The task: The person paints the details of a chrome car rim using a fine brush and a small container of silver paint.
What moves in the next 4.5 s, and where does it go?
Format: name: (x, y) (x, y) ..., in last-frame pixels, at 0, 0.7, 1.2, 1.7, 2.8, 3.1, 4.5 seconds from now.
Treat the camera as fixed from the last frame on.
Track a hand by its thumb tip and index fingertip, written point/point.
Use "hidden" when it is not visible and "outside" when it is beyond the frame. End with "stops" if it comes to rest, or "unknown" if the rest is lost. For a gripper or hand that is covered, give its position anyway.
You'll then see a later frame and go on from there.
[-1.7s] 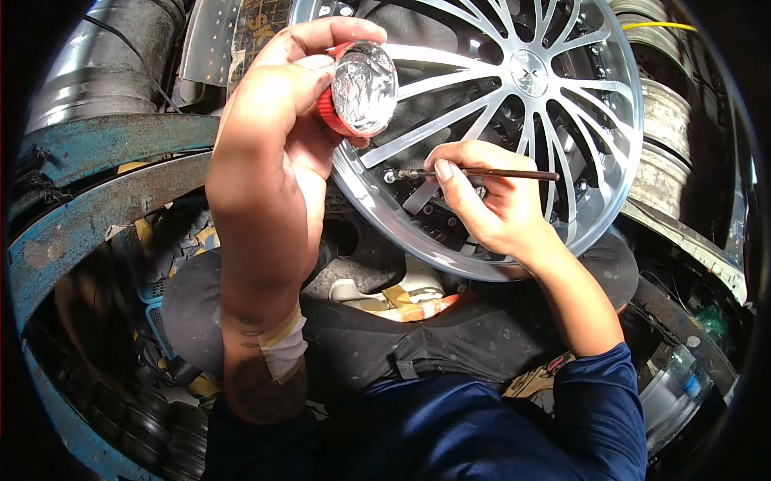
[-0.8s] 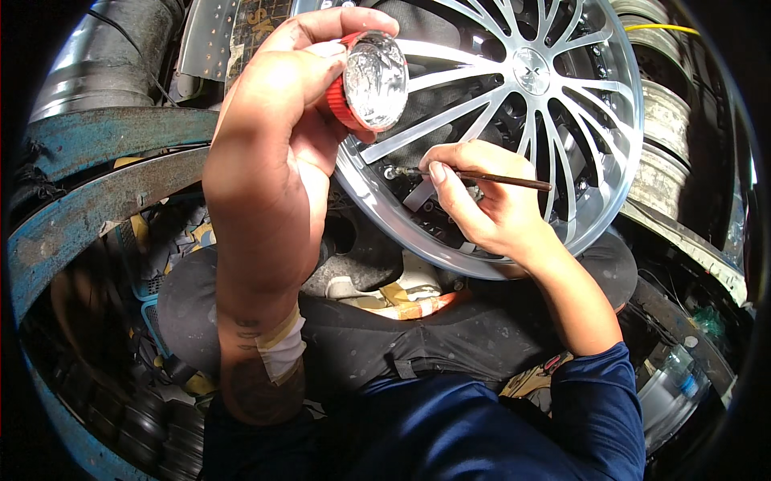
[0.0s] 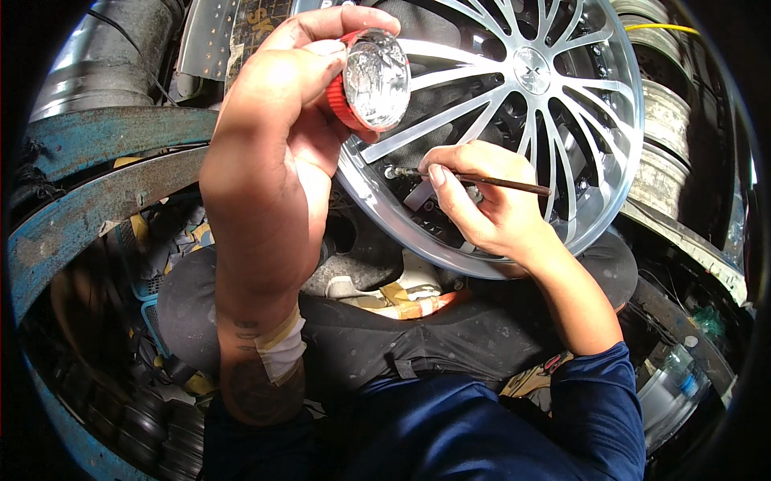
small red cap of silver paint: (371, 81) (373, 81) (371, 81) (374, 81) (371, 81) hidden (390, 97)
fine dark-handled paintbrush: (471, 177) (475, 173) (474, 174) (476, 171) (480, 170) (478, 170) (562, 161)
left hand: (261, 49)/(353, 18) (276, 50)/(376, 20) (259, 53)/(374, 9) (262, 54)/(373, 8) (266, 42)/(364, 23) unknown
right hand: (432, 174)/(430, 163) (434, 170)/(430, 158) (433, 172)/(429, 163) (436, 168)/(430, 158) (443, 167)/(435, 157) (439, 168)/(436, 157) (606, 183)/(569, 147)

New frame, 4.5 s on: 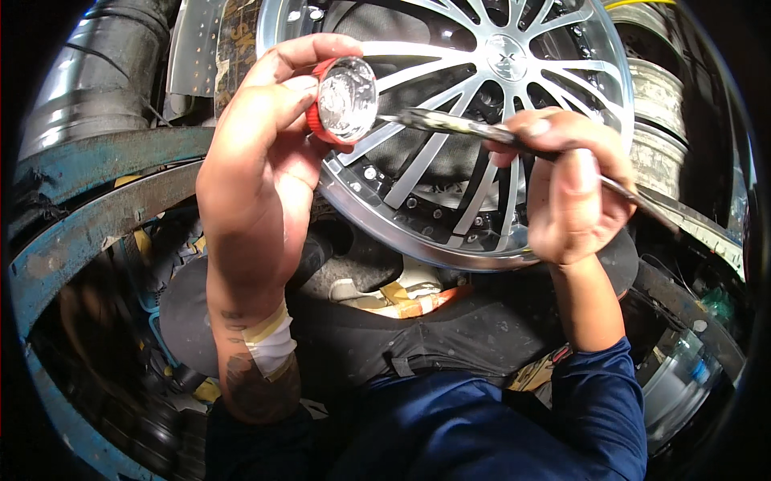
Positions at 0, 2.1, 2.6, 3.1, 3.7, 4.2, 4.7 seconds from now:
small red cap of silver paint: (343, 101) (326, 92) stops
fine dark-handled paintbrush: (524, 142) hidden (451, 164) (453, 163) (456, 162) stops
left hand: (276, 77)/(341, 42) (243, 75)/(315, 41) (238, 77)/(314, 38) (234, 79)/(314, 41) stops

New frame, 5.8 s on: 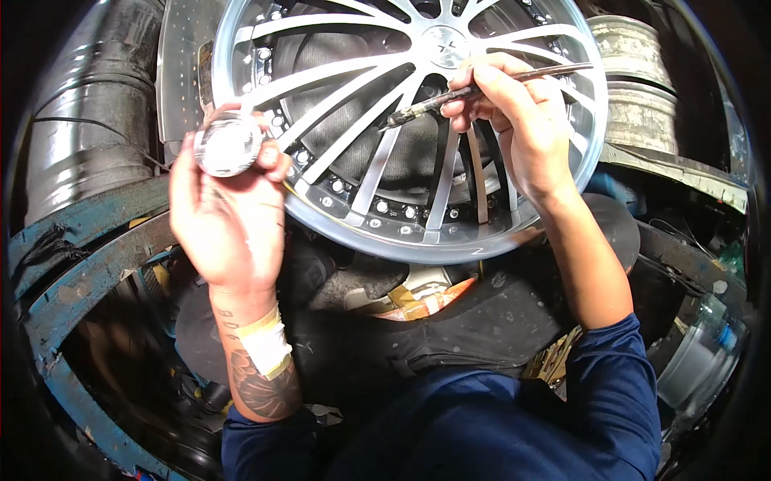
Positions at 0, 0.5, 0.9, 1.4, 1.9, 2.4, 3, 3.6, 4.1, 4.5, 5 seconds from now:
small red cap of silver paint: (229, 144) (377, 184) (397, 200) (398, 198) (340, 160) (297, 145) (290, 144) (292, 143) (298, 143) (333, 154) (342, 157)
fine dark-handled paintbrush: (482, 88) (539, 142) (547, 161) (550, 174) (492, 132) (447, 168) (440, 185) (439, 196) (450, 194) (499, 164) (489, 178)
left hand: (190, 138)/(243, 99) (333, 149)/(379, 134) (365, 172)/(395, 142) (369, 175)/(395, 143) (294, 134)/(346, 115) (241, 126)/(305, 96) (230, 125)/(297, 91) (231, 124)/(300, 92) (238, 125)/(303, 94) (282, 132)/(331, 105) (290, 139)/(335, 107)
right hand: (489, 68)/(459, 75) (560, 120)/(517, 127) (558, 142)/(508, 155) (549, 159)/(506, 162) (481, 120)/(458, 145) (416, 176)/(411, 177) (409, 192)/(407, 186) (407, 201)/(406, 193) (416, 195)/(411, 189) (508, 168)/(472, 145) (473, 179)/(445, 156)

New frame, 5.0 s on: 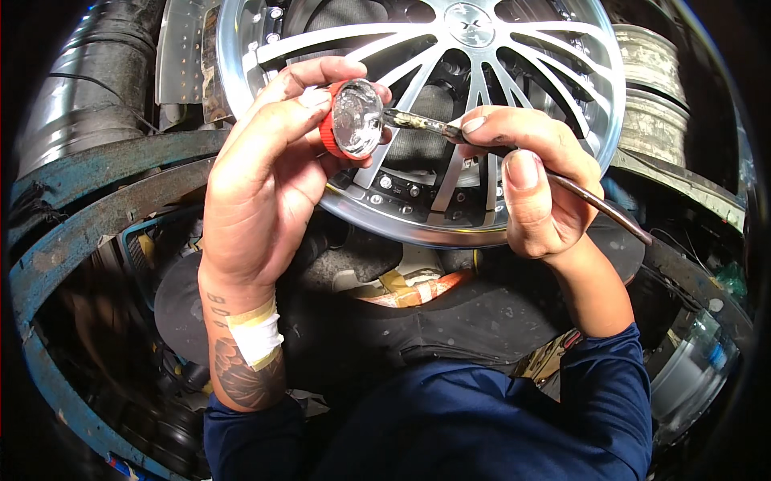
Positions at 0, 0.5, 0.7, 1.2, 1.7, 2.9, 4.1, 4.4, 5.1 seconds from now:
small red cap of silver paint: (354, 119) (357, 121) (349, 117) (319, 102) (322, 102) hidden (317, 101) (320, 102) hidden
fine dark-handled paintbrush: (518, 156) (525, 154) (539, 132) (467, 174) (453, 181) (453, 196) (457, 190) (458, 177) (460, 172)
left hand: (298, 90)/(350, 66) (306, 90)/(354, 68) (296, 88)/(347, 66) (264, 80)/(321, 55) (263, 78)/(327, 52) unknown
right hand: (500, 156)/(472, 127) (511, 153)/(481, 128) (567, 126)/(519, 108) (433, 171)/(426, 168) (418, 181)/(416, 172) (423, 192)/(415, 181) (429, 183)/(421, 176) (429, 173)/(421, 170) (427, 170)/(422, 166)

